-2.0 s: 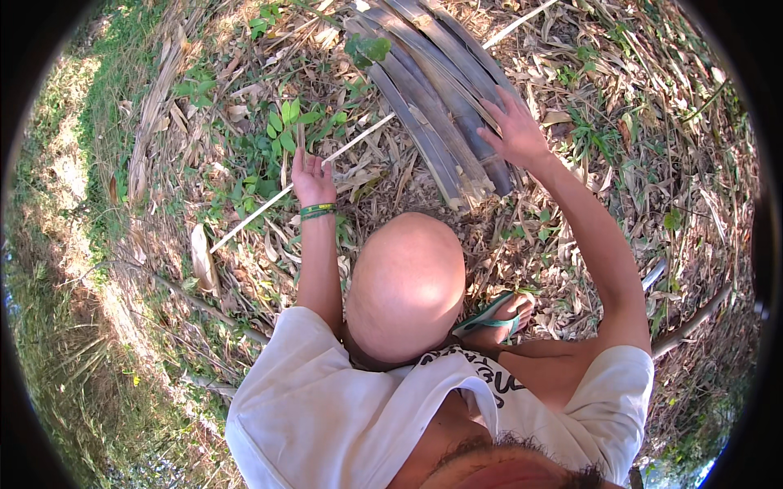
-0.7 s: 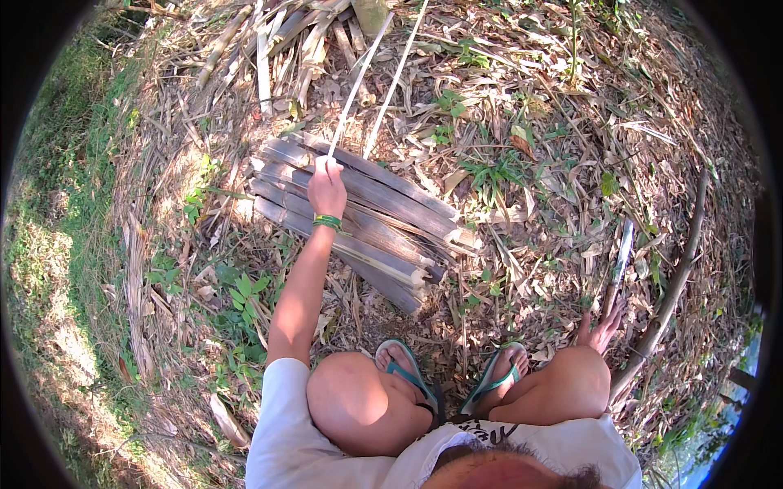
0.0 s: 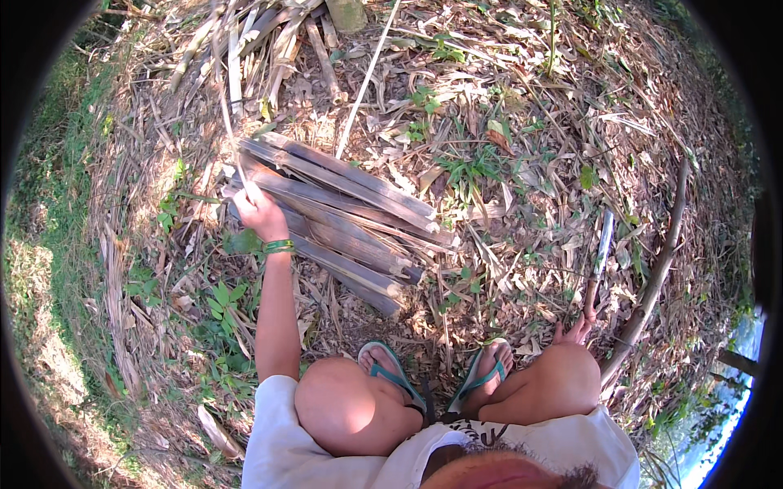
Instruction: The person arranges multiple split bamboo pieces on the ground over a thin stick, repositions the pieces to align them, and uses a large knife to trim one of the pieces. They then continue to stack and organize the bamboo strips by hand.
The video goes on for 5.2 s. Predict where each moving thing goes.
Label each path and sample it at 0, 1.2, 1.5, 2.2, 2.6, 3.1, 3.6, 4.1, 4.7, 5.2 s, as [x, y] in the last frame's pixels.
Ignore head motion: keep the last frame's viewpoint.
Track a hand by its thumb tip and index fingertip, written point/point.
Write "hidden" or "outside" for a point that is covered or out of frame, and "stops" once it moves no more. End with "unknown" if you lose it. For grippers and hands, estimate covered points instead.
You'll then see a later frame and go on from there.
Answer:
long thin bamboo stick: [232, 141] [276, 280] stops
gray bamboo slat: [349, 174] [349, 174] [349, 174] [334, 138] [306, 212] [324, 235] hidden hidden hidden hidden
weathered gray bamboo slat: hidden [352, 174] [352, 174] [352, 174] [352, 174] [336, 167] [308, 217] [311, 228] stops
pale-edged gray bamboo slat: hidden hidden hidden hidden hidden hidden hidden [346, 189] [346, 185] [341, 157]
left hand: [253, 185]/[260, 192] [335, 210]/[321, 185] [362, 219]/[331, 192] [367, 229]/[337, 206] [321, 229]/[280, 217] [330, 229]/[295, 214] [306, 225]/[279, 225] [307, 220]/[277, 215] [337, 223]/[288, 214] [334, 224]/[289, 217]
right hand: [563, 328]/[585, 313] [587, 283]/[598, 286] [533, 232]/[536, 214] [387, 181]/[381, 143] [351, 258]/[339, 220] [380, 195]/[380, 170] [351, 259]/[342, 221] [361, 242]/[360, 215] [397, 216]/[390, 188] [370, 204]/[373, 164]

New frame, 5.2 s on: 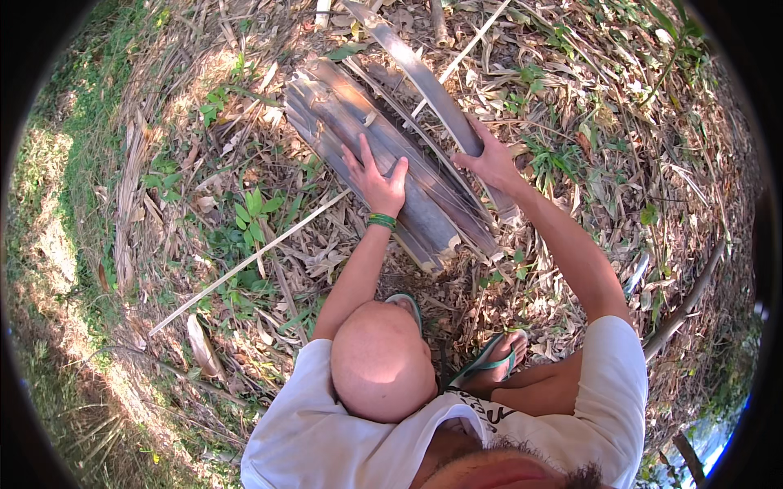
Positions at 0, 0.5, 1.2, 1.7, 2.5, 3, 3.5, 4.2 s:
machete: [635, 275] [635, 275] [635, 275] [635, 275] [635, 275] [635, 275] [635, 275] [640, 242]
pale-edged gray bamboo slat: [434, 95] [388, 109] [396, 119] [394, 113] [393, 125] [394, 135] stops
left hand: [405, 160]/[359, 137] [376, 158]/[333, 159] unknown
right hand: [453, 153]/[465, 115] [426, 166]/[431, 136] [445, 183]/[438, 150] [460, 181]/[439, 145] [427, 186]/[429, 151] [574, 264]/[597, 246] [575, 334]/[599, 335] [615, 285]/[628, 275]

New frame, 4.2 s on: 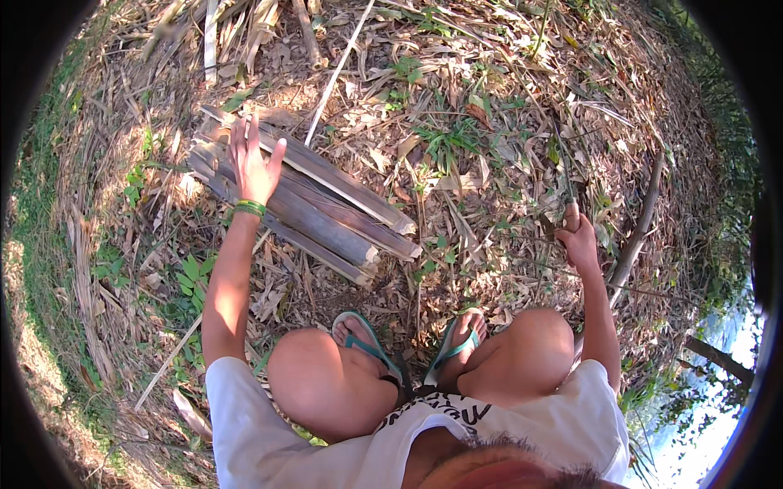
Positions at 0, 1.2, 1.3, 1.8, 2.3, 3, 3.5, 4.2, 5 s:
machete: [568, 186] [402, 32] outside [464, 61] hidden outside outside [398, 41] [421, 12]
left hand: [283, 141]/[254, 113] [333, 172]/[267, 186] [330, 175]/[264, 189] unknown
right hand: [557, 235]/[567, 220] [430, 66]/[451, 75] outside/[409, 4] [464, 85]/[473, 87] outside outside [440, 15]/[459, 34] [427, 45]/[448, 66] [447, 33]/[471, 58]

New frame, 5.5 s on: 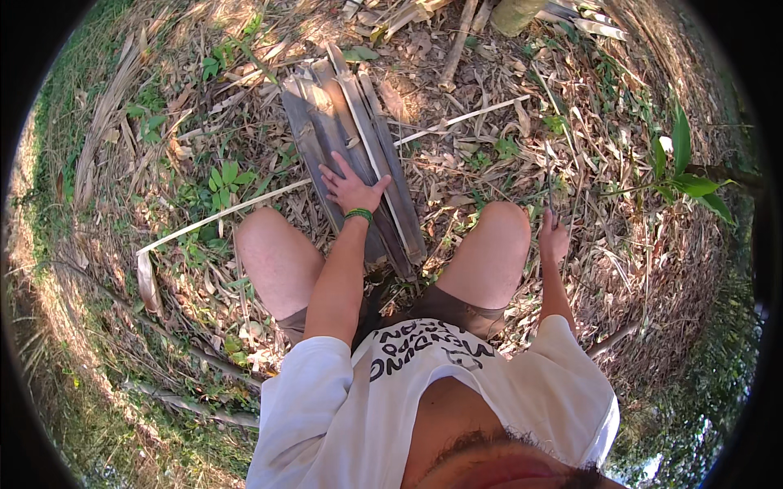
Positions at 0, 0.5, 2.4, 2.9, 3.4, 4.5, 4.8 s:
machete: [548, 186] [566, 231] stops
right hand: [547, 209]/[552, 224] [507, 154]/[512, 150] unknown

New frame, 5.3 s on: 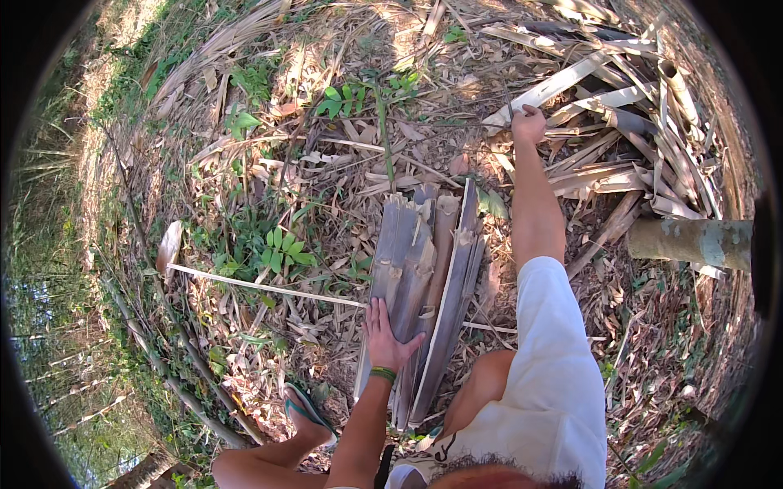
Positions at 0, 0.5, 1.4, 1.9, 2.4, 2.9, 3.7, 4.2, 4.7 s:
bamboo slat with cream inner face: [551, 88] [576, 65] [346, 224] [349, 274] [384, 271] [368, 277] stops
long tan split bamboo piece: hidden hidden hidden hidden hidden hidden [586, 173] [603, 172] [616, 179]
left hand: [424, 335]/[380, 299] [428, 329]/[386, 293] [395, 323]/[388, 291] [360, 333]/[338, 314] [400, 328]/[371, 299] [435, 350]/[385, 306] [415, 365]/[363, 323] [422, 364]/[369, 321] [417, 344]/[365, 307]
right hand: [514, 110]/[533, 107] [574, 112]/[553, 109] [399, 388]/[417, 334] [552, 385]/[577, 354] [545, 458]/[553, 453] [559, 414]/[562, 410] [646, 181]/[633, 189] [643, 170]/[640, 172] [550, 186]/[542, 183]

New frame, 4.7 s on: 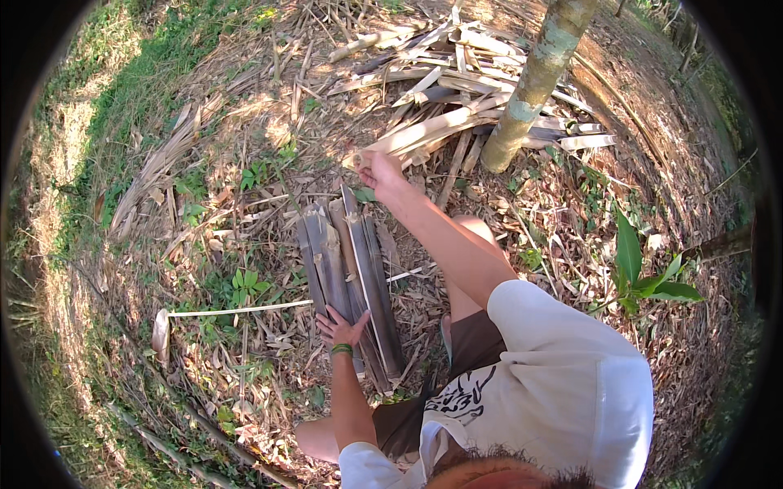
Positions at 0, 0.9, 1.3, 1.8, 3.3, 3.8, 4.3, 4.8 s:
long tan split bamboo piece: [431, 128] [433, 239] [350, 247] [319, 279] [308, 283] stops
narrow gray and cream bamboo slat: [459, 49] [459, 49] [459, 49] [459, 49] [459, 49] [472, 70] [449, 129] [360, 142]
left hand: [369, 312]/[322, 304] [414, 301]/[406, 302] [366, 332]/[361, 331] [339, 356]/[328, 348] unknown
right hand: [371, 151]/[368, 153] [389, 353]/[401, 340] [372, 382]/[378, 367] [356, 402]/[354, 382] [501, 115]/[497, 127] [491, 96]/[491, 102] [442, 114]/[445, 115] [353, 140]/[362, 138]

